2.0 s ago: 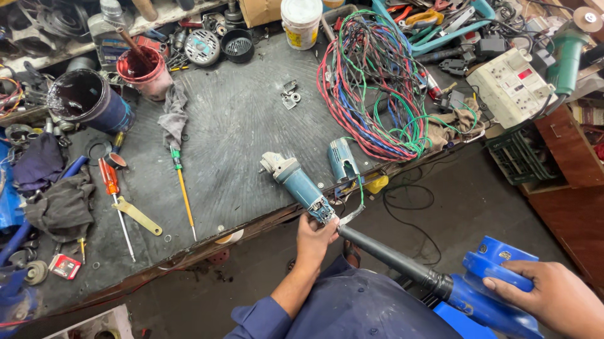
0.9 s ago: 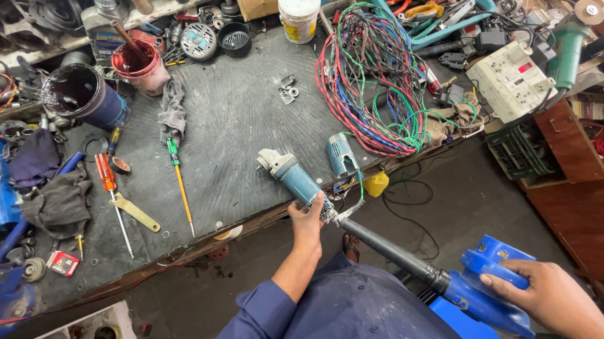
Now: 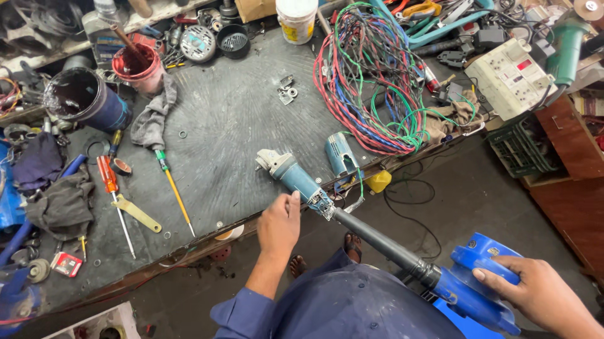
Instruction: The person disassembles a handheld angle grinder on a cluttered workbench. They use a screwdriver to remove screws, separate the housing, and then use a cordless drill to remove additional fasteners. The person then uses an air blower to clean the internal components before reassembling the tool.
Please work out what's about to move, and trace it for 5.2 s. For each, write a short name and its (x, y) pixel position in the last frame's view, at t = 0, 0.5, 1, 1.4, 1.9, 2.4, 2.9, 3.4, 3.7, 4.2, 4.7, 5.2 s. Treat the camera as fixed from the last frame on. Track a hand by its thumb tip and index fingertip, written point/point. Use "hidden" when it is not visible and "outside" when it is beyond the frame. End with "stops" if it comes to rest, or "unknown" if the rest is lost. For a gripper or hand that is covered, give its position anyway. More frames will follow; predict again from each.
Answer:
teal angle grinder: (295, 179) (297, 182) (293, 183) (290, 183) (282, 186) stops
blue air blower: (470, 286) (479, 291) (484, 294) (465, 287) (462, 286) (479, 283) (493, 276) (491, 266) (478, 268) (462, 259) stops
left hand: (299, 195)/(297, 200) (300, 184)/(315, 174) (289, 187)/(307, 173) (291, 191)/(302, 174) (306, 224)/(311, 192) (319, 225)/(317, 201) stops
right hand: (476, 275)/(488, 273) (488, 278)/(497, 277) (496, 278)/(504, 286) (473, 274)/(482, 270) (467, 273)/(478, 269) (481, 265)/(490, 264) (483, 257)/(500, 254) (475, 248)/(497, 241) (466, 251)/(488, 243) (448, 242)/(476, 228) (448, 244)/(479, 228) (447, 245)/(475, 225)

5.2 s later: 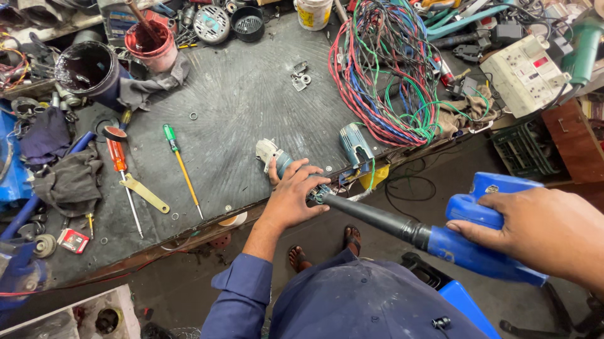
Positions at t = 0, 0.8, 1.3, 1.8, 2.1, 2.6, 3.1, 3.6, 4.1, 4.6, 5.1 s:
teal angle grinder: (292, 170) (291, 171) (291, 171) (298, 174) (292, 171) (285, 170) (290, 173) (313, 164) (327, 149) (353, 136) (332, 149)
blue air blower: (472, 245) (477, 244) (472, 238) (473, 228) (474, 207) (418, 135) (472, 192) (561, 197) outside outside hidden
left hand: (325, 213)/(327, 184) (327, 212)/(326, 188) (330, 210)/(327, 180) (314, 184)/(297, 148) (280, 146)/(250, 127) (265, 145)/(257, 125) (284, 153)/(273, 134) (301, 133)/(283, 108) (313, 103)/(287, 94) (344, 85)/(305, 85) (322, 106)/(283, 102)
right hand: (460, 233)/(488, 216) (465, 234)/(492, 217) (461, 228)/(490, 209) (461, 214)/(496, 205) (456, 187)/(482, 177) (390, 112)/(430, 103) (432, 172)/(476, 153) (566, 180)/(577, 171) outside outside unknown

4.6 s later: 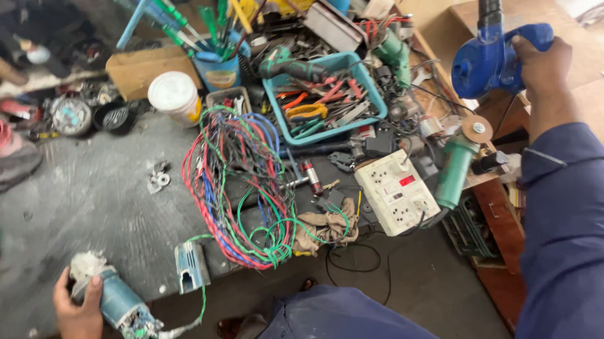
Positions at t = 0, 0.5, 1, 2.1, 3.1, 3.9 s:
teal angle grinder: (116, 299) (99, 309) (88, 309) outside (46, 276) outside
teal grinder housing cover: (192, 266) (192, 266) (192, 266) (192, 266) (152, 241) (117, 238)
left hand: (105, 242)/(65, 237) (88, 259)/(43, 251) (96, 273)/(29, 271) outside (7, 276)/(17, 280) outside

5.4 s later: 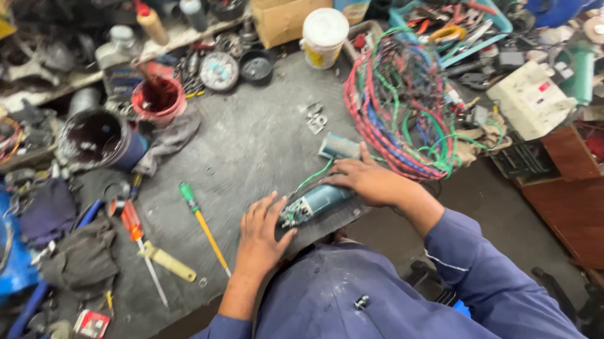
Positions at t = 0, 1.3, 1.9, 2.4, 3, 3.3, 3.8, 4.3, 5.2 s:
bundle of coloured wires: (401, 104) (362, 118) (381, 115) (351, 148) (350, 129) (360, 114) (395, 101) (384, 117) (385, 123)
dark grey rag: (77, 259) (77, 259) (77, 259) (77, 259) (77, 259) (77, 259) (77, 259) (81, 246) (255, 240)
small yellow screwdriver: (109, 301) (109, 301) (109, 301) (109, 301) (109, 301) (109, 301) (109, 301) (175, 295) (280, 284)
left hand: (296, 230)/(285, 195) (301, 172)/(290, 168) (283, 168)/(275, 166) (254, 181)/(250, 182) (273, 179)/(273, 178) (279, 183)/(276, 188) (185, 230)/(170, 227) (95, 261)/(36, 257) (227, 271)/(238, 248)
right hand: (356, 192)/(322, 181) (390, 140)/(378, 124) (412, 108)/(416, 65) (396, 147)/(379, 138) (393, 148)/(378, 129) (388, 137)/(371, 113) (409, 107)/(395, 80) (375, 130)/(370, 104) (260, 290)/(231, 282)

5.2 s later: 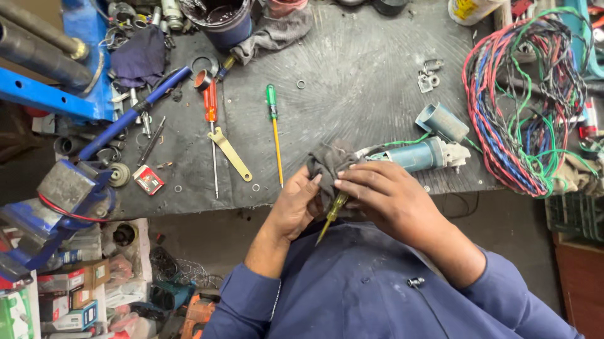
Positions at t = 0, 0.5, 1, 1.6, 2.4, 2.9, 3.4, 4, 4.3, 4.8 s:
teal angle grinder: (413, 156) (413, 156) (413, 156) (413, 156) (413, 156) (413, 156) (413, 156) (413, 156) (404, 159) (399, 159)
dark grey rag: (329, 166) (317, 158) (317, 181) (171, 149) (154, 139) stops
small yellow screwdriver: (332, 216) (341, 181) (340, 211) (362, 192) (369, 193) (411, 186) outside (356, 164) (340, 176) (355, 171)
flat yellow spanner: (231, 154) (231, 154) (231, 154) (231, 154) (224, 142) (380, 188) outside hidden hidden hidden
left hand: (322, 176)/(334, 161) (322, 180)/(323, 153) (334, 193)/(315, 192) (189, 148)/(170, 142) (249, 151)/(235, 158) (365, 185)/(368, 176) (297, 147)/(291, 136) (408, 163)/(409, 154) (379, 176)/(368, 169) (378, 171)/(371, 164)
right hand: (356, 204)/(339, 184) (351, 204)/(348, 192) (341, 225)/(348, 221) (365, 206)/(359, 204) (363, 205)/(361, 201) (393, 192)/(415, 194) outside (418, 181)/(411, 167) (435, 176)/(433, 157) (407, 176)/(404, 150)

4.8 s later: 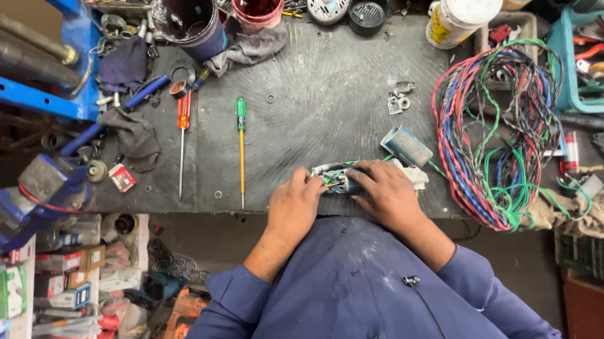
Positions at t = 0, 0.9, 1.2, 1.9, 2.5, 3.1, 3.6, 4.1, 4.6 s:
teal angle grinder: (363, 179) (361, 183) (361, 182) (363, 176) (360, 178) (352, 170) (351, 170) (348, 182) (347, 185)
small yellow screwdriver: (326, 186) (322, 185) (321, 182) (322, 179) (326, 178) (293, 155) (295, 155) (312, 155) (327, 155)
left hand: (325, 190)/(319, 183) (321, 191)/(318, 182) (321, 186)/(318, 180) (322, 183)/(318, 174) (319, 182)/(322, 174) (341, 180)/(336, 157) (336, 176)/(337, 158) (339, 164)/(325, 161) (338, 167)/(329, 160)
right hand: (355, 198)/(349, 172) (351, 198)/(345, 171) (354, 197)/(349, 171) (353, 193)/(349, 164) (358, 191)/(345, 178) (349, 182)/(346, 163) (368, 190)/(364, 157) (356, 191)/(354, 166) (350, 200)/(354, 164)

